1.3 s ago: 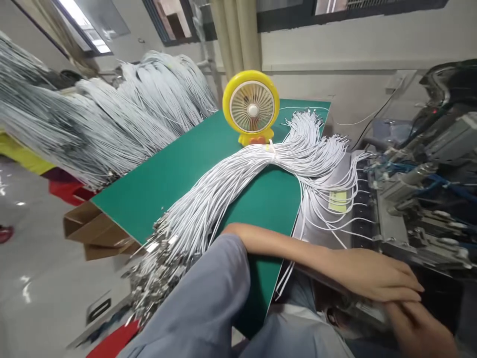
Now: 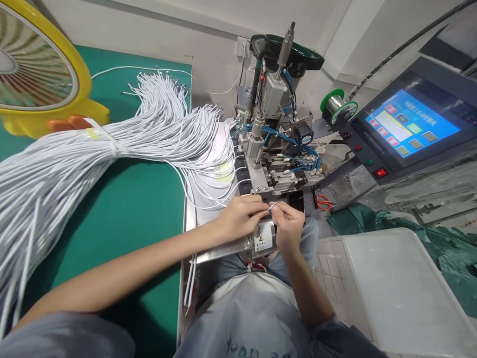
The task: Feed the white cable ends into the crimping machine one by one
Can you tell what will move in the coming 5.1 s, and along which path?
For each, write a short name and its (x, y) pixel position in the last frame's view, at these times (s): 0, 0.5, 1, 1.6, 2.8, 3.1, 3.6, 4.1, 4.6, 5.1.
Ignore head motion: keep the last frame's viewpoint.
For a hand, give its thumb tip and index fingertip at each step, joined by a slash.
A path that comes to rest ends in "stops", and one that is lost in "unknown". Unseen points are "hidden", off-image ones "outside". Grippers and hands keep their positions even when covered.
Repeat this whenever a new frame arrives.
white cable: (269, 207) (269, 209) (266, 209) (265, 207) (263, 207) (261, 209) (256, 209) (258, 211) (237, 184) (237, 184)
white cable: (189, 281) (189, 281) (189, 281) (189, 281) (189, 281) (189, 281) (189, 281) (200, 281) (247, 238) (269, 207)
left hand: (266, 209)/(269, 213) (261, 209)/(262, 212) (254, 214)/(257, 217) (254, 213)/(257, 214) (255, 215)/(257, 213) (250, 214)/(251, 217) (243, 211)/(243, 217) (247, 213)/(247, 218) (251, 209)/(248, 214) (257, 209)/(265, 210)
right hand: (273, 205)/(266, 207) (272, 209)/(274, 218) (270, 209)/(267, 215) (267, 207)/(267, 209) (264, 206)/(266, 208) (264, 206)/(267, 212) (277, 219)/(273, 225) (195, 283)/(199, 292) (252, 245)/(249, 247) (276, 207)/(270, 206)

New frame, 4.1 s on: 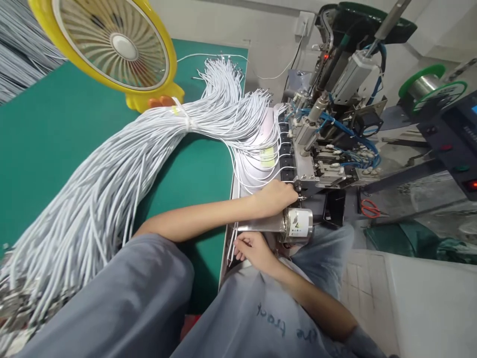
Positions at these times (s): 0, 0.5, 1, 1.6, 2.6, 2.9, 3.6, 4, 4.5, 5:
white cable: (297, 196) (280, 167) stops
white cable: (236, 244) (282, 217) (313, 192) (318, 191) (314, 192) (313, 194) (306, 194) (305, 193) (305, 193) (300, 194)
left hand: (285, 196)/(285, 201) (291, 193)/(287, 197) (301, 192)/(307, 196) (306, 193)/(311, 198) (305, 194)/(305, 196) (306, 196)/(305, 200) (289, 197)/(299, 197) (292, 198)/(299, 197) (292, 197)/(299, 196) (283, 195)/(280, 201)
right hand: (234, 243)/(235, 251) (289, 225)/(284, 226) (321, 194)/(313, 192) (318, 194)/(312, 196) (317, 193)/(313, 206) (316, 193)/(312, 204) (306, 193)/(305, 197) (306, 194)/(305, 198) (304, 193)/(304, 200) (317, 198)/(315, 206)

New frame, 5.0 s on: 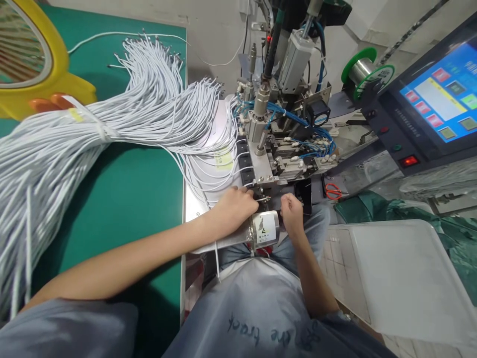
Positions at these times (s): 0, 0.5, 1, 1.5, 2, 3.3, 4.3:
white cable: (261, 199) (263, 202) (238, 170) stops
white cable: (217, 259) (223, 254) (279, 205) (277, 205) (275, 204) (268, 196) (260, 199)
left hand: (245, 202)/(243, 209) (258, 209)/(257, 211) (273, 205)/(279, 205) (264, 205)/(272, 211) (257, 204)/(268, 207) (253, 202)/(265, 199) (244, 203)/(244, 209)
right hand: (281, 198)/(281, 207) (228, 260)/(226, 269) (278, 205)/(277, 203) (279, 204)/(273, 207) (277, 203)/(277, 216) (269, 197)/(269, 199) (272, 194)/(274, 202)

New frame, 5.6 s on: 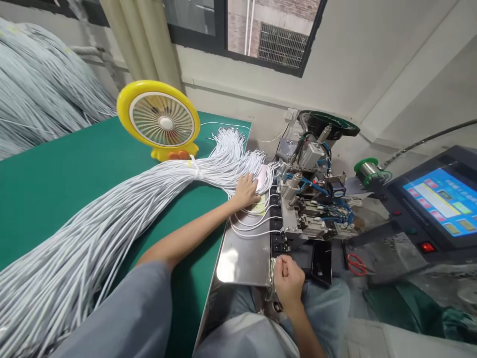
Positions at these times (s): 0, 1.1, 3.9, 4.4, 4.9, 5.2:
left hand: (259, 195)/(256, 181) (263, 166)/(259, 158) unknown

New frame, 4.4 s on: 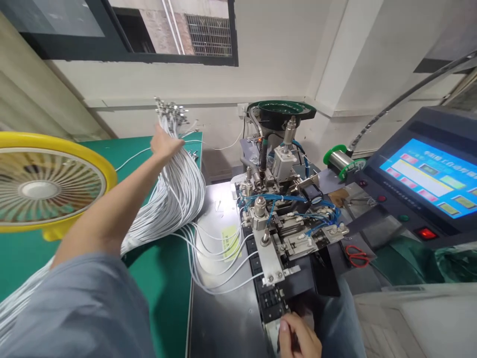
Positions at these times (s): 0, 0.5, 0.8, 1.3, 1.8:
tied bundle of white cables: hidden (140, 226) (129, 233) (120, 232) (74, 288)
right hand: (284, 321)/(279, 322) (284, 322)/(279, 323) (285, 328)/(281, 327) (287, 328)/(283, 328) (291, 333)/(286, 332)

